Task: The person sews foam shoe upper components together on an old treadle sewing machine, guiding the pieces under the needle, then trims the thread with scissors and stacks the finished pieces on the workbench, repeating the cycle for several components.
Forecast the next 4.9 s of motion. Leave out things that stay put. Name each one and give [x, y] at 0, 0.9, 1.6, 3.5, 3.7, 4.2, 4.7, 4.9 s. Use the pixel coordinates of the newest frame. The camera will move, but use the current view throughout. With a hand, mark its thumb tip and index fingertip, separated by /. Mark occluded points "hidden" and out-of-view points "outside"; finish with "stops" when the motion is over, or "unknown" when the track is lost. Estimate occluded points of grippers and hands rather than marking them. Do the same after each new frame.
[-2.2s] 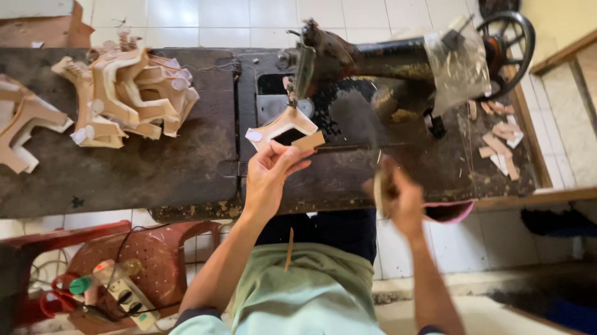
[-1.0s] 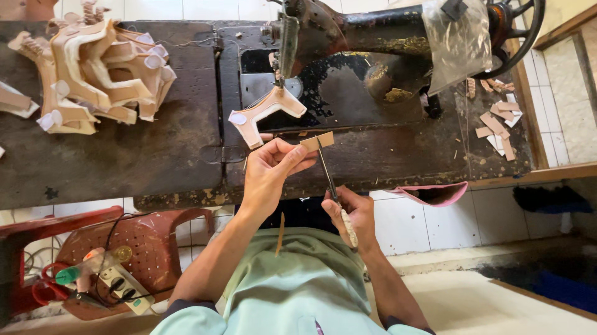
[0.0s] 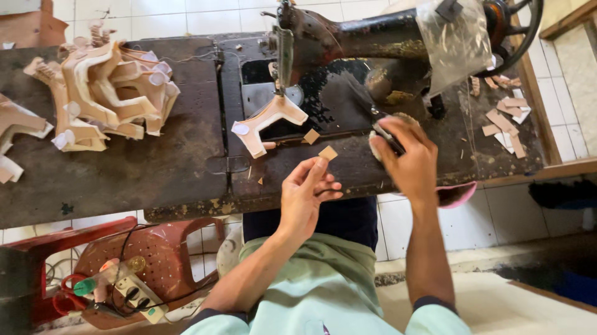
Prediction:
small tan strip: [327, 154] [301, 107] [284, 106] hidden hidden hidden hidden hidden
left hand: [320, 164]/[327, 162] [273, 130]/[283, 106] [270, 129]/[273, 116] [274, 145]/[284, 101] [272, 142]/[283, 101] [274, 144]/[282, 103] stops
right hand: [374, 140]/[383, 124] [308, 108]/[305, 105] [286, 104]/[302, 101] unknown

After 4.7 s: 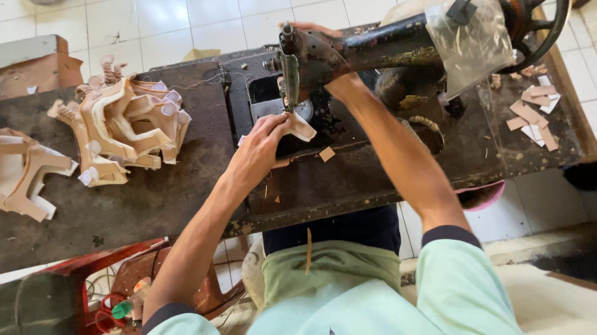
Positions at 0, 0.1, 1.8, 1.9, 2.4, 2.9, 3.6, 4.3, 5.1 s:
beige foam shoe upper with white dot: [294, 123] [294, 123] [290, 116] [290, 115] [305, 122] [303, 118] [304, 115] [288, 119] [289, 121]
left hand: [287, 160]/[289, 121] [286, 156]/[290, 121] [280, 126]/[277, 118] [288, 132]/[280, 128] [283, 119]/[277, 106] [283, 116]/[276, 107] [282, 115]/[280, 109] [300, 129]/[288, 121] [292, 126]/[279, 100]
right hand: [304, 62]/[304, 56] [314, 90]/[325, 97] [333, 93]/[334, 92] [309, 89]/[305, 71] [310, 84]/[318, 69] [314, 129]/[317, 122] [319, 112]/[324, 106] [303, 77]/[307, 25] [309, 101]/[311, 98]

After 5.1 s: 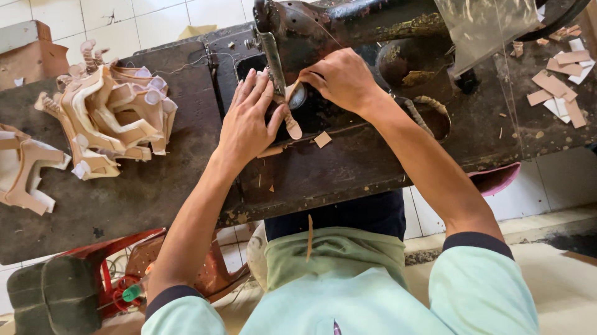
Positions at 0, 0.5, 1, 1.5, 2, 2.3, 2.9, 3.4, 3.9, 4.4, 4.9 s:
beige foam shoe upper with white dot: [281, 102] [282, 96] [283, 96] [282, 96] [281, 94] [267, 85] [267, 89] [261, 82] stops
left hand: [284, 108]/[269, 79] [283, 103]/[268, 78] [283, 101]/[269, 77] [283, 101]/[268, 77] [287, 100]/[265, 75] [278, 104]/[260, 94] [272, 122]/[284, 100] [268, 102]/[265, 90] stops
right hand: [302, 78]/[304, 75] [301, 72]/[306, 71] [298, 68]/[306, 71] [300, 66]/[305, 68] [298, 69]/[307, 66] [299, 53]/[293, 17] [304, 90]/[301, 76] [308, 89]/[305, 84] [306, 86]/[301, 80] [306, 85]/[302, 79] [304, 76]/[307, 71]

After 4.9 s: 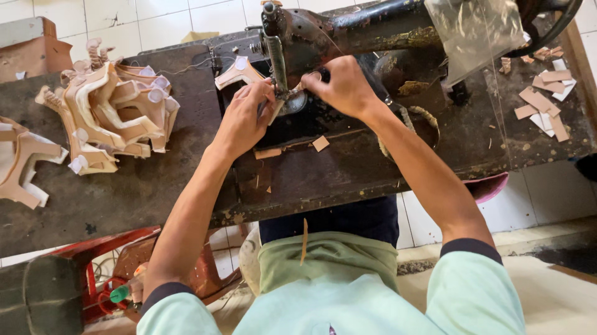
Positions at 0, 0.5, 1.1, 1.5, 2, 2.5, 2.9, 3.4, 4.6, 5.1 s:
beige foam shoe upper with white dot: [264, 86] [284, 108] [281, 108] [274, 102] [254, 77] [259, 60] stops
beige foam shoe upper with white lining: [26, 149] [26, 149] [26, 149] [26, 149] [26, 149] [26, 149] [4, 132] [235, 132] [306, 136] [311, 135]
small tan square offcut: [320, 143] [320, 143] [334, 142] [345, 142] [353, 135] stops
black sewing machine handwheel: [543, 7] [543, 7] [543, 7] [543, 7] [543, 11] hidden hidden hidden outside outside
left hand: [269, 105]/[268, 96] [301, 121]/[275, 107] [301, 122]/[275, 107] [292, 119]/[269, 97] [280, 107]/[268, 81] [213, 110]/[192, 94] [26, 144]/[2, 135] [192, 151]/[186, 139] [278, 137]/[281, 132] [284, 142]/[284, 133]
right hand: [304, 82]/[308, 78] [310, 89]/[328, 96] [332, 153]/[335, 145] [338, 150]/[340, 140] [543, 20]/[543, 17] [429, 64]/[428, 66] [326, 158]/[323, 148] [258, 168]/[256, 141] [294, 126]/[310, 118] [301, 111]/[299, 96]

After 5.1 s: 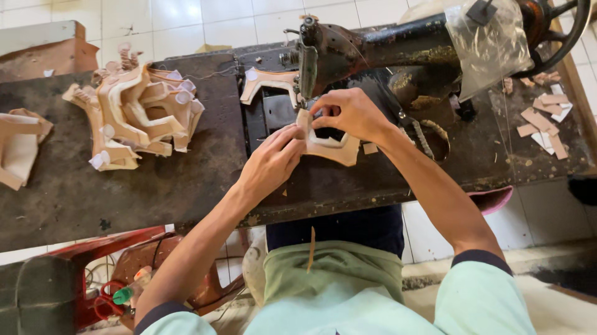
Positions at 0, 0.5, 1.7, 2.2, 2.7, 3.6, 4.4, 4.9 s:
scissors with wrapped handles: [406, 121] [406, 121] [406, 121] [406, 121] [360, 116] [407, 123] [420, 125] [420, 125]
beige foam shoe upper with white dot: [280, 80] [280, 80] [280, 80] [269, 61] [284, 40] [261, 112] [592, 263] [228, 135]
beige foam shoe upper with white lining: [325, 149] [327, 147] [330, 124] stops
black sewing machine handwheel: [552, 23] [552, 23] [541, 36] [567, 32] stops
left hand: [300, 154]/[301, 145] [303, 149]/[302, 140] [300, 130]/[302, 123] [279, 94]/[276, 83] [293, 59]/[290, 51] [257, 120]/[258, 123] [342, 166]/[345, 161] [229, 152]/[229, 135]
right hand: [317, 126]/[315, 112] [321, 105]/[323, 106] [550, 46]/[551, 41] [432, 126]/[439, 115] [354, 138]/[381, 126] [399, 134]/[417, 107] [563, 257]/[575, 257] [310, 187]/[312, 178]

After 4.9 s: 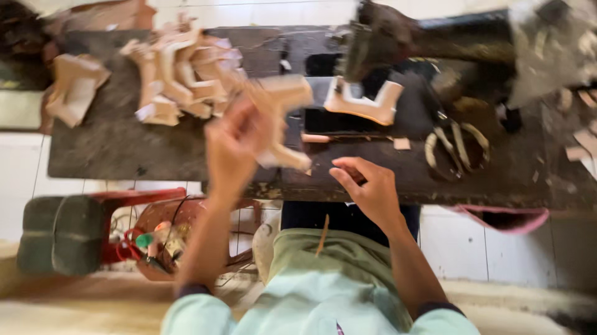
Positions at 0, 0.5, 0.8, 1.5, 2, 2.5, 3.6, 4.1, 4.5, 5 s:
beige foam shoe upper with white dot: [266, 107] [196, 51] stops
beige foam shoe upper with white lining: [364, 108] [364, 108] [374, 107] [375, 91] [366, 102] [364, 111] [360, 113] [354, 112] stops
left hand: [264, 122]/[267, 106] [300, 99]/[302, 93] [349, 113]/[358, 97] [365, 106]/[365, 85] [357, 121]/[363, 108] [354, 133]/[363, 110] [342, 126]/[354, 113] [337, 116]/[344, 107] [351, 137]/[352, 124] [341, 135]/[348, 121]
right hand: [334, 171]/[338, 163] [426, 132]/[429, 118] [403, 131]/[416, 106] [365, 103]/[366, 93] [376, 88]/[379, 82] [374, 74]/[373, 74] [375, 79]/[373, 81] [367, 133]/[365, 121] [370, 139]/[363, 127] [371, 140]/[369, 129]

